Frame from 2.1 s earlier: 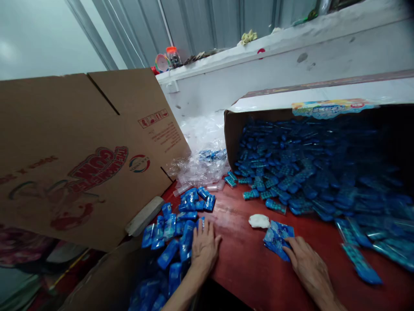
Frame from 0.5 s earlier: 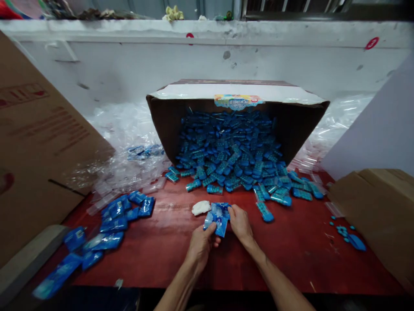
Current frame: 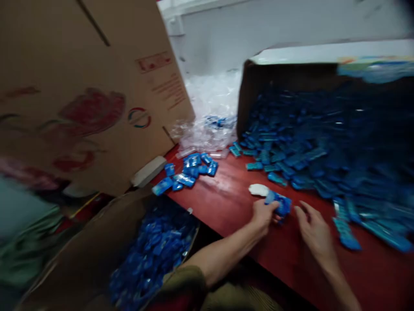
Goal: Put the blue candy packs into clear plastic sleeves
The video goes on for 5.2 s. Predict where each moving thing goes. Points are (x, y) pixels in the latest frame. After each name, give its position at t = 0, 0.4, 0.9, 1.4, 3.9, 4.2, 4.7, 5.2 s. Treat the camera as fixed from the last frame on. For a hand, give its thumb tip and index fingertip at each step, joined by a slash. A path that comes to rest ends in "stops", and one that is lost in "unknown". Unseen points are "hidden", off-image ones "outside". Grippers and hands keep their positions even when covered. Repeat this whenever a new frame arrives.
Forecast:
blue printed plastic sleeve: (278, 204) (277, 209) (289, 211) (280, 207) (296, 210) (296, 218) (295, 220) (301, 228)
blue candy pack: (346, 234) (346, 234) (346, 234) (324, 218) (311, 223) (302, 226) (298, 226) (303, 233)
left hand: (277, 204)/(277, 207) (285, 210)/(283, 215) (284, 206)/(282, 215) (278, 205)/(277, 213) (320, 221)/(318, 213) (293, 214)/(294, 216) (292, 219)/(298, 221) (296, 229)/(303, 232)

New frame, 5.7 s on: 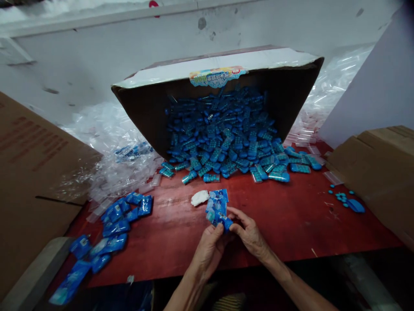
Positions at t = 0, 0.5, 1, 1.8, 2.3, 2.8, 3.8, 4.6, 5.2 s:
blue printed plastic sleeve: (221, 220) (138, 230) stops
blue candy pack: (224, 222) (138, 230) stops
blue printed plastic sleeve: hidden (216, 210) (214, 210) (221, 206) (216, 209) (216, 209) (214, 211) (218, 216) (221, 222)
blue candy pack: hidden hidden hidden hidden (239, 189) (233, 202) (232, 217) (228, 220) (225, 226)
blue candy pack: hidden hidden hidden hidden (245, 184) (242, 198) (232, 202) stops
left hand: (222, 223)/(228, 219) (182, 229)/(186, 225) (216, 209)/(218, 209) (225, 206)/(225, 206) (214, 211)/(215, 216) (213, 211)/(214, 216) (211, 213)/(215, 216) (217, 214)/(221, 213) (216, 220)/(221, 215)
right hand: (230, 228)/(226, 210) (221, 204)/(221, 205) (221, 211)/(219, 204) (228, 199)/(231, 208) (247, 186)/(246, 183) (243, 194)/(243, 187) (237, 222)/(229, 209) (233, 228)/(222, 216) (231, 232)/(225, 211)

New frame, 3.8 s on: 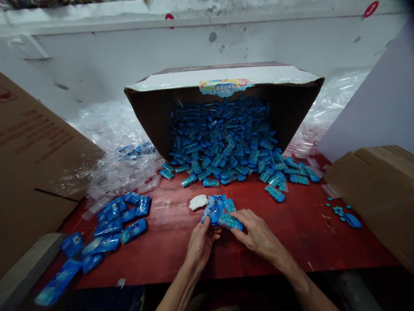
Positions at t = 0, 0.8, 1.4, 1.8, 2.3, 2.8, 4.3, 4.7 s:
blue printed plastic sleeve: (212, 216) (216, 222) (219, 228) (219, 234) (219, 237) (200, 230) (152, 210) (152, 210)
blue candy pack: (231, 223) (227, 226) (223, 231) (222, 237) (221, 240) (201, 231) (152, 210) (152, 210)
left hand: (210, 218)/(214, 221) (216, 219)/(220, 218) (215, 225)/(220, 220) (218, 242)/(228, 228) (222, 240)/(228, 242) (201, 230)/(207, 230) (215, 209)/(215, 207) (219, 211)/(219, 213)
right hand: (235, 228)/(228, 215) (231, 234)/(221, 222) (230, 238)/(224, 216) (231, 258)/(223, 212) (226, 256)/(226, 214) (226, 237)/(222, 219) (222, 207)/(219, 208) (221, 209)/(222, 214)

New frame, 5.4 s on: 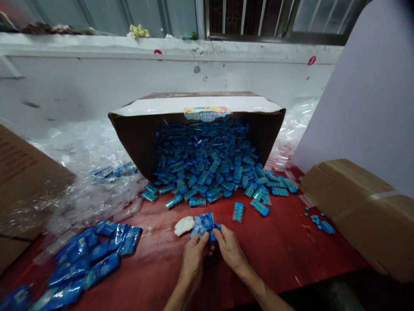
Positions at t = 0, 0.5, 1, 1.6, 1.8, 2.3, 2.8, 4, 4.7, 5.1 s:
blue candy pack: (238, 212) (235, 218) (223, 237) (217, 241) (217, 243) (218, 243) (215, 252) (213, 258) (210, 255) (147, 265)
blue printed plastic sleeve: (208, 232) (203, 240) (203, 239) (199, 245) (198, 245) (197, 242) (198, 246) (207, 252) (206, 253) (147, 265)
left hand: (210, 233)/(211, 236) (201, 239)/(202, 247) (197, 240)/(200, 248) (194, 241)/(197, 243) (192, 241)/(196, 242) (192, 241)/(197, 240) (194, 242)/(197, 242) (211, 254)/(216, 257) (210, 255)/(217, 250) (141, 265)/(154, 261)
right hand: (216, 230)/(215, 240) (232, 211)/(234, 208) (226, 227)/(226, 224) (224, 242)/(225, 229) (224, 244)/(227, 233) (222, 248)/(229, 237) (219, 254)/(225, 244) (217, 271)/(211, 233) (217, 260)/(212, 243) (212, 245)/(208, 238)

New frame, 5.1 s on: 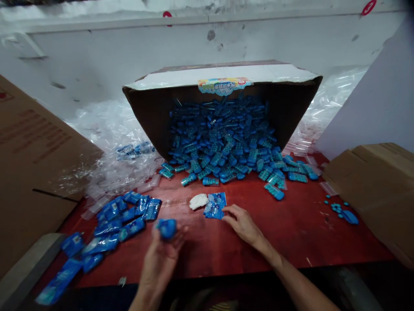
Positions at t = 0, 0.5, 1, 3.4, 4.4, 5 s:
blue candy pack: (166, 228) (135, 244) stops
blue printed plastic sleeve: (166, 228) (135, 244) stops
blue printed plastic sleeve: hidden (213, 210) (219, 216) (227, 207) (222, 230) (220, 227)
handful of blue candy packs: hidden hidden (296, 172) (289, 176) (269, 197) (269, 197)
left hand: (161, 228)/(172, 226) (207, 215)/(205, 207) (218, 210)/(219, 213) (227, 208)/(227, 212) (218, 226)/(221, 230) (215, 227)/(217, 234)
right hand: (224, 218)/(220, 212) (220, 208)/(218, 210) (224, 210)/(220, 210) (292, 168)/(294, 168) (237, 222)/(237, 204) (244, 221)/(244, 207)

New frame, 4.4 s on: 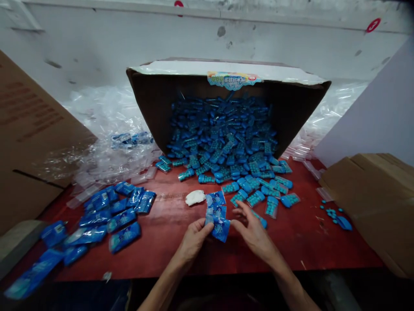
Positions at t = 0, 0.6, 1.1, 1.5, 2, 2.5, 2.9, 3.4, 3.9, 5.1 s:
blue printed plastic sleeve: (219, 228) (217, 225) (216, 223) (216, 227) (219, 230) (211, 227) (218, 238) (219, 235) (182, 225) (147, 226)
blue candy pack: (258, 219) (251, 218) (238, 229) (235, 237) (235, 238) (223, 239) (221, 242) (222, 238) (182, 225) (147, 226)
left hand: (215, 224)/(218, 229) (212, 225)/(214, 232) (209, 221)/(211, 229) (210, 222)/(215, 232) (215, 225)/(219, 228) (212, 226)/(216, 223) (216, 237)/(224, 227) (220, 237)/(227, 230) (176, 224)/(185, 220) (215, 218)/(218, 221)
right hand: (234, 221)/(236, 203) (242, 221)/(242, 206) (238, 233)/(232, 219) (234, 243)/(227, 228) (233, 243)/(228, 228) (228, 246)/(221, 227) (229, 264)/(221, 212) (232, 257)/(221, 210) (219, 235)/(216, 218) (219, 216)/(222, 223)

